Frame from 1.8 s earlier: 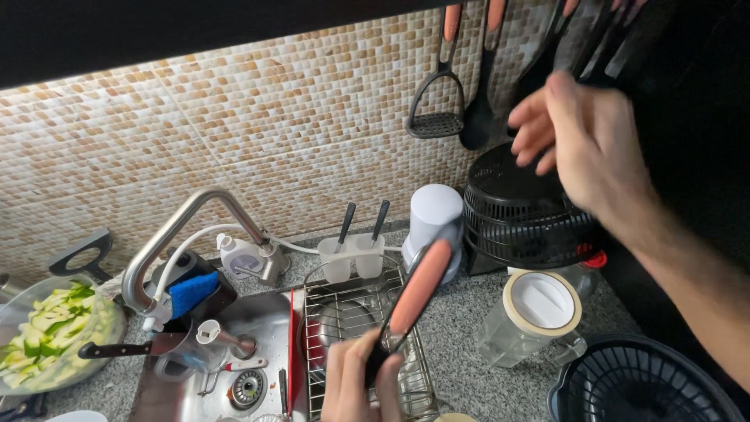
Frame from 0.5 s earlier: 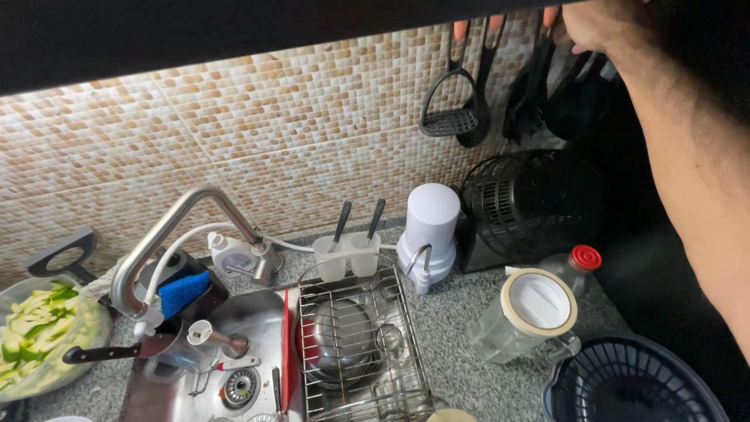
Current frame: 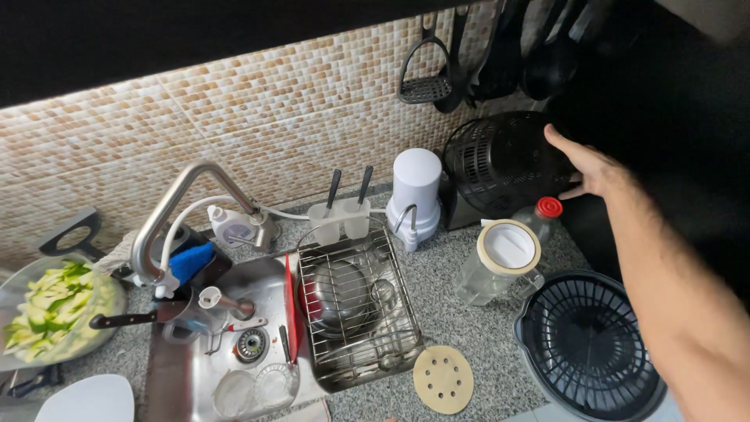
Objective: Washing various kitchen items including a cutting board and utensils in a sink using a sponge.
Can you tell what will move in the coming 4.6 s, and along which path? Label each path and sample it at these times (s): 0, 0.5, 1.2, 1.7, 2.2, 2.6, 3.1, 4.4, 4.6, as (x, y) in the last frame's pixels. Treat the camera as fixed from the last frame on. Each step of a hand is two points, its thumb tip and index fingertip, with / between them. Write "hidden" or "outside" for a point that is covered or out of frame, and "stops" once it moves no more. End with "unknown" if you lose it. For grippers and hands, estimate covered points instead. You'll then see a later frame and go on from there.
black plastic colander basket: (510, 162) (496, 151) (499, 130) (347, 392) outside outside outside outside outside
dark pot with cream interior: hidden hidden hidden hidden hidden hidden hidden (204, 388) outside
right hand: (546, 130)/(552, 142) (548, 116)/(567, 134) (546, 107)/(537, 114) outside/(513, 340) outside outside outside (217, 387)/(216, 383) outside/(234, 420)

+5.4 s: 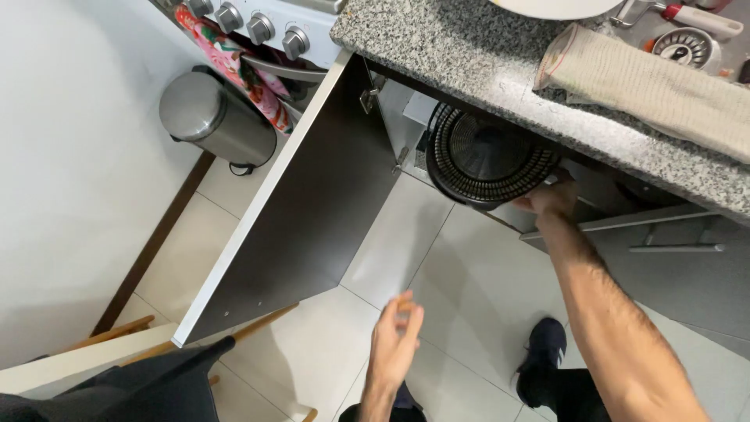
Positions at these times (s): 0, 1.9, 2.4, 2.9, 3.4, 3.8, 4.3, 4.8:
dark cabinet door: (293, 211) (681, 54) hidden hidden hidden hidden hidden hidden
left hand: (417, 313)/(409, 296) (654, 158)/(604, 166) unknown
right hand: (530, 183)/(545, 173) outside outside outside outside outside outside outside

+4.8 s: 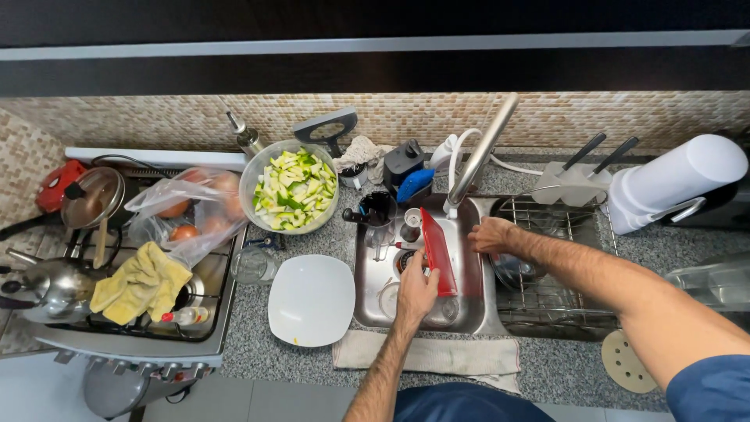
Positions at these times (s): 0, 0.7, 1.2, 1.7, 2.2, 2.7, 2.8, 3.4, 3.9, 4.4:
dark cabinet door: hidden hidden hidden hidden hidden (323, 388) (316, 392) outside outside outside
red cutting board: (438, 252) (438, 252) (478, 243) (465, 254) stops
stainless steel bowl: (512, 256) (486, 253) (573, 240) (619, 218) (622, 223) (539, 300) (517, 334) outside hidden hidden
left hand: (439, 272)/(427, 250) (443, 272)/(432, 250) (506, 277)/(494, 256) (411, 413)/(408, 403) (430, 410)/(423, 395) (417, 416)/(401, 391) outside/(402, 400) outside outside outside
right hand: (482, 247)/(483, 247) (464, 243)/(467, 244) (610, 244)/(613, 239) (692, 224)/(674, 231) (689, 257)/(668, 252) (564, 333)/(561, 327) (525, 367)/(527, 365) outside (337, 380)/(316, 340) outside/(354, 407)

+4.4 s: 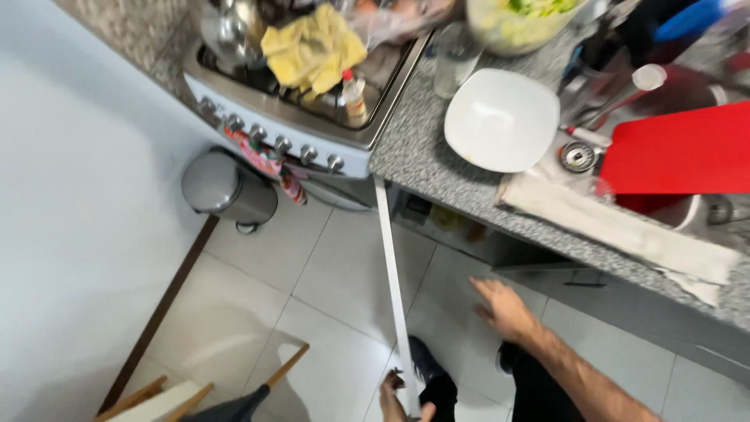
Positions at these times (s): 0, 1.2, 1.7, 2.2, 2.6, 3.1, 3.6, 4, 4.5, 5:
blue sponge: (691, 20) (691, 20) (691, 20) (691, 20) (647, 36) (670, 26) (675, 32) (680, 102) (712, 124) (662, 155)
black-handled kitchen knife: (541, 84) (541, 84) (541, 84) (541, 84) (541, 84) (541, 84) (541, 84) (541, 84) (542, 82) (615, 35)
left hand: (438, 399)/(394, 370) (542, 238)/(538, 219) (548, 211)/(544, 193) (609, 144)/(602, 133) (646, 68)/(650, 61) outside outside (574, 43)/(568, 31) (564, 63)/(551, 57) (656, 8)/(643, 1)
right hand: (477, 309)/(472, 278) (731, 140)/(742, 124) (707, 77)/(705, 43) (706, 55)/(704, 27) (659, 46)/(673, 18) (693, 9)/(687, 27) (694, 22)/(690, 31) (697, 91)/(699, 88) (735, 120)/(704, 110) (690, 126)/(654, 148)

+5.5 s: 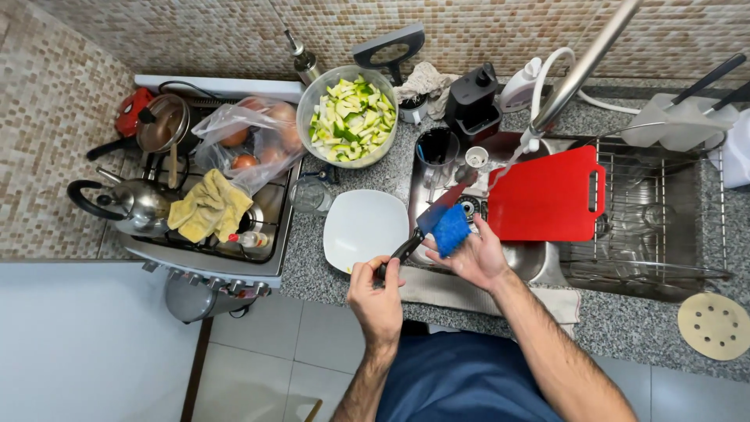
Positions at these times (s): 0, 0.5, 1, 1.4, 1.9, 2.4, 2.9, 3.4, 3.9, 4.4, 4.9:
blue sponge: (450, 230) (451, 232) (466, 233) (462, 238) (498, 216) (454, 234) (513, 212) (516, 207) (439, 234) (469, 230) (414, 204)
black-handled kitchen knife: (427, 227) (440, 229) (457, 222) (462, 220) (445, 242) (467, 230) (436, 229) (451, 240) (444, 226) (434, 244) (432, 267)
left hand: (397, 264)/(392, 261) (417, 274)/(411, 265) (449, 262)/(437, 273) (448, 275)/(438, 276) (428, 272)/(415, 278) (448, 270)/(438, 269) (410, 272)/(403, 275) (422, 273)/(413, 275) (418, 253)/(407, 257) (412, 264)/(396, 279) (426, 284)/(416, 292)
right hand: (478, 215)/(439, 217) (474, 213)/(440, 216) (489, 217)/(466, 227) (462, 224)/(455, 231) (506, 196)/(494, 208) (470, 221)/(454, 225) (539, 199)/(524, 205) (521, 201)/(522, 206) (450, 249)/(444, 215) (460, 231)/(469, 214) (432, 211)/(417, 190)

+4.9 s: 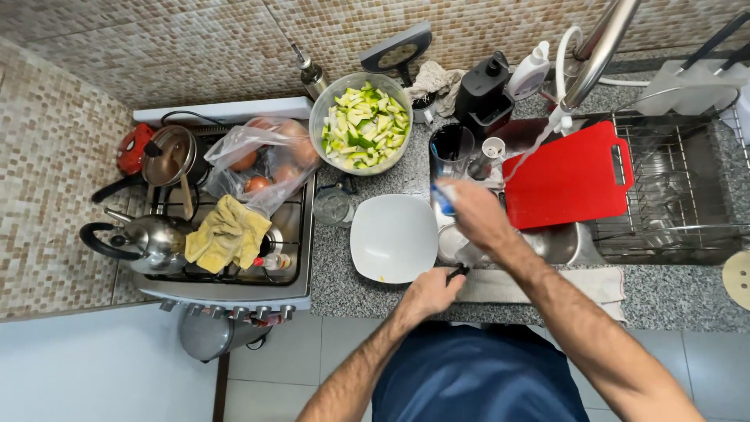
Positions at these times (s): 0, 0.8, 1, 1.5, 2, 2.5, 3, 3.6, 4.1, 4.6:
blue sponge: (443, 198) (377, 243) stops
black-handled kitchen knife: (466, 260) (511, 144) (516, 132) (512, 163) (510, 154) (509, 151) (550, 124) (597, 98) outside outside
left hand: (463, 278)/(451, 288) (507, 144)/(497, 154) (511, 116)/(508, 139) (457, 163)/(464, 170) (492, 152)/(497, 151) (499, 155)/(496, 155) (525, 144)/(529, 140) (509, 160)/(522, 147) (464, 214)/(466, 205) (421, 222)/(420, 213)
right hand: (456, 205)/(439, 185) (513, 132)/(502, 143) (515, 113)/(504, 140) (534, 102)/(513, 132) (531, 102)/(529, 121) (526, 111)/(528, 119) (544, 114)/(551, 104) (612, 83)/(626, 71) outside (693, 11)/(708, 5)

